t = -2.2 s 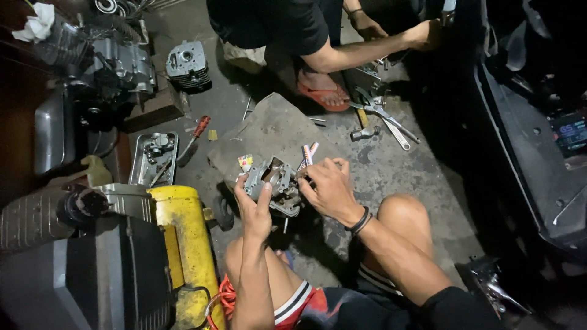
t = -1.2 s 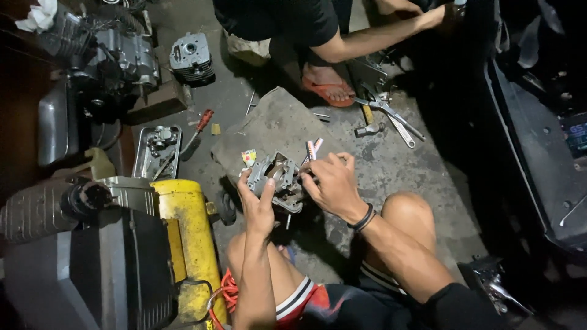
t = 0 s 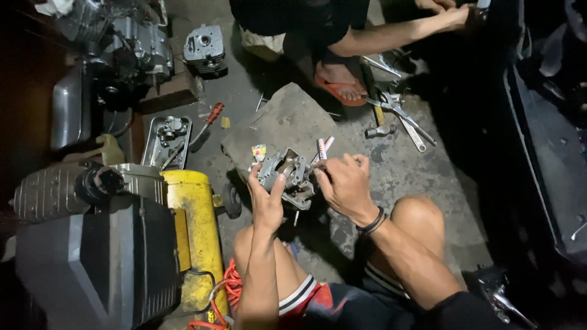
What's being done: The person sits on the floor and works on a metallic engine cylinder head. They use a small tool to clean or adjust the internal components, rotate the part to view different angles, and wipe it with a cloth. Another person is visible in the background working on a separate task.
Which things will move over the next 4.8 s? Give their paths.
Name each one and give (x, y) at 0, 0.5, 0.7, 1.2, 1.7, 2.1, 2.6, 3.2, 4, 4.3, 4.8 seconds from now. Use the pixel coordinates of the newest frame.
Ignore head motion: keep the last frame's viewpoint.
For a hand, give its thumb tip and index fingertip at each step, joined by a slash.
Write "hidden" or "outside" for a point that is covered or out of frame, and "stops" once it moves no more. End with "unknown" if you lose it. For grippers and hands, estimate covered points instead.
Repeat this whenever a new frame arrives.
metal engine cylinder head: (286, 178) (287, 178) (286, 179) (287, 179) (287, 178) (285, 178) (293, 179) (306, 184) (321, 189) stops
small wire brush tool: (316, 167) (315, 169) (315, 169) (315, 169) (311, 174) (311, 173) (380, 138) (373, 140) (372, 130) (367, 134) (367, 135)
left hand: (284, 178)/(261, 166) (285, 179)/(262, 166) (286, 179)/(263, 166) (287, 179)/(263, 166) (287, 178)/(263, 165) (285, 177)/(262, 165) (282, 185)/(264, 165) (287, 190)/(275, 164) (303, 194)/(294, 164) (301, 193)/(296, 169) (305, 190)/(295, 170)
right hand: (316, 169)/(317, 166) (315, 172)/(317, 169) (314, 173)/(317, 171) (315, 172)/(318, 171) (308, 177)/(318, 177) (311, 179)/(310, 172) (393, 138)/(391, 135) (386, 138)/(384, 135) (379, 139)/(380, 131) (369, 142)/(371, 131) (369, 141)/(372, 129)

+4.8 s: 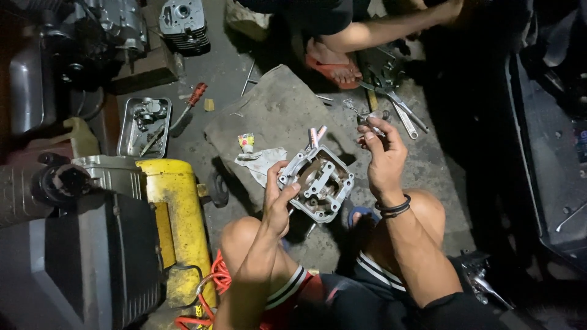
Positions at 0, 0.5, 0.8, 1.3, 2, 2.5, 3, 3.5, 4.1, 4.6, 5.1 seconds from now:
metal engine cylinder head: (316, 184) (314, 180) (314, 181) (314, 182) (309, 178) (324, 177) (330, 183) (335, 186) (329, 178) (278, 109) (250, 90)
small wire brush tool: (366, 125) (367, 124) (366, 123) (366, 123) (348, 127) (347, 123) (346, 125) (346, 123) (373, 107) stops
left hand: (297, 186)/(286, 162) (296, 184)/(280, 160) (294, 188)/(280, 161) (295, 189)/(280, 161) (270, 179)/(289, 172) (293, 185)/(290, 164) (300, 203)/(288, 166) (311, 210)/(290, 157) (338, 211)/(310, 148) (283, 124)/(307, 109) (259, 126)/(271, 86)
right hand: (368, 133)/(372, 119) (376, 131)/(373, 122) (376, 130)/(372, 123) (376, 132)/(372, 125) (344, 141)/(347, 124) (368, 137)/(352, 123) (378, 139)/(354, 123) (378, 134)/(355, 122) (389, 121)/(380, 108) (373, 123)/(372, 106) (374, 123)/(373, 106)

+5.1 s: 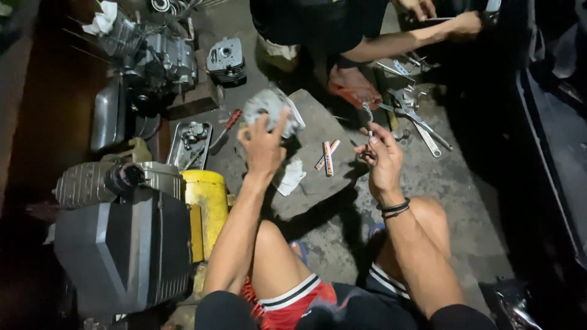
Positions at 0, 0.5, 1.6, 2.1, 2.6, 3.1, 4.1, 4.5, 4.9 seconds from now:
metal engine cylinder head: (270, 116) (219, 142) (365, 136) (360, 138) (337, 152) (300, 177) (293, 167) (289, 167) (281, 165)
small wire brush tool: (370, 123) (374, 121) hidden hidden hidden (331, 138) (357, 142) (357, 145) (361, 146)
white cloth rag: (292, 177) (292, 177) (293, 174) (249, 145) (263, 143) (243, 144) stops
left hand: (278, 145)/(286, 111) (210, 158)/(189, 152) (285, 178)/(288, 169) (242, 135)/(243, 152) (263, 138)/(245, 134) (298, 177)/(277, 158) (289, 168)/(268, 154) (281, 170)/(264, 157) (259, 166)/(272, 157)
right hand: (373, 139)/(373, 125) (370, 140)/(376, 124) (388, 133)/(406, 119) (383, 136)/(408, 123) (348, 147)/(379, 121) (335, 149)/(340, 123) (363, 144)/(365, 136) (359, 144)/(361, 138) (373, 137)/(372, 141)

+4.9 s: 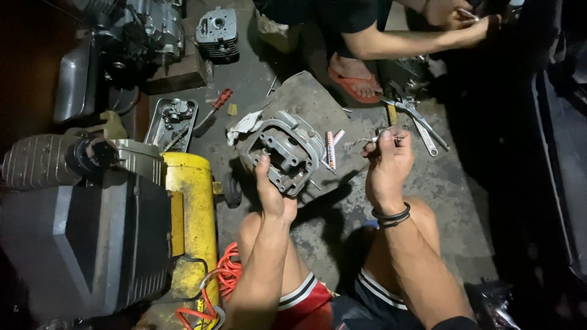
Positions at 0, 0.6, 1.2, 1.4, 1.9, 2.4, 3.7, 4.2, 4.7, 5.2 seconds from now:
metal engine cylinder head: (283, 153) (273, 148) (280, 150) (283, 148) (283, 146) (290, 147) (284, 168) (296, 183) (343, 189) (332, 178)
small wire brush tool: (374, 139) (353, 145) (361, 128) (358, 135) (335, 157) (340, 162) (369, 137) (366, 136) (372, 152) (361, 133)
left hand: (259, 153)/(273, 144) (265, 148)/(242, 145) (257, 152)/(271, 142) (260, 155)/(269, 142) (276, 150)/(249, 140) (284, 159)/(251, 140) (280, 177)/(275, 148) (303, 191)/(281, 150) (354, 224)/(317, 180) (328, 203)/(313, 158)
right hand: (389, 130)/(387, 134) (368, 141)/(374, 142) (358, 142)/(366, 135) (355, 141)/(364, 133) (332, 159)/(332, 153) (335, 163)/(335, 158) (378, 140)/(379, 138) (378, 141)/(378, 136) (376, 144)/(372, 134) (372, 142)/(370, 134)

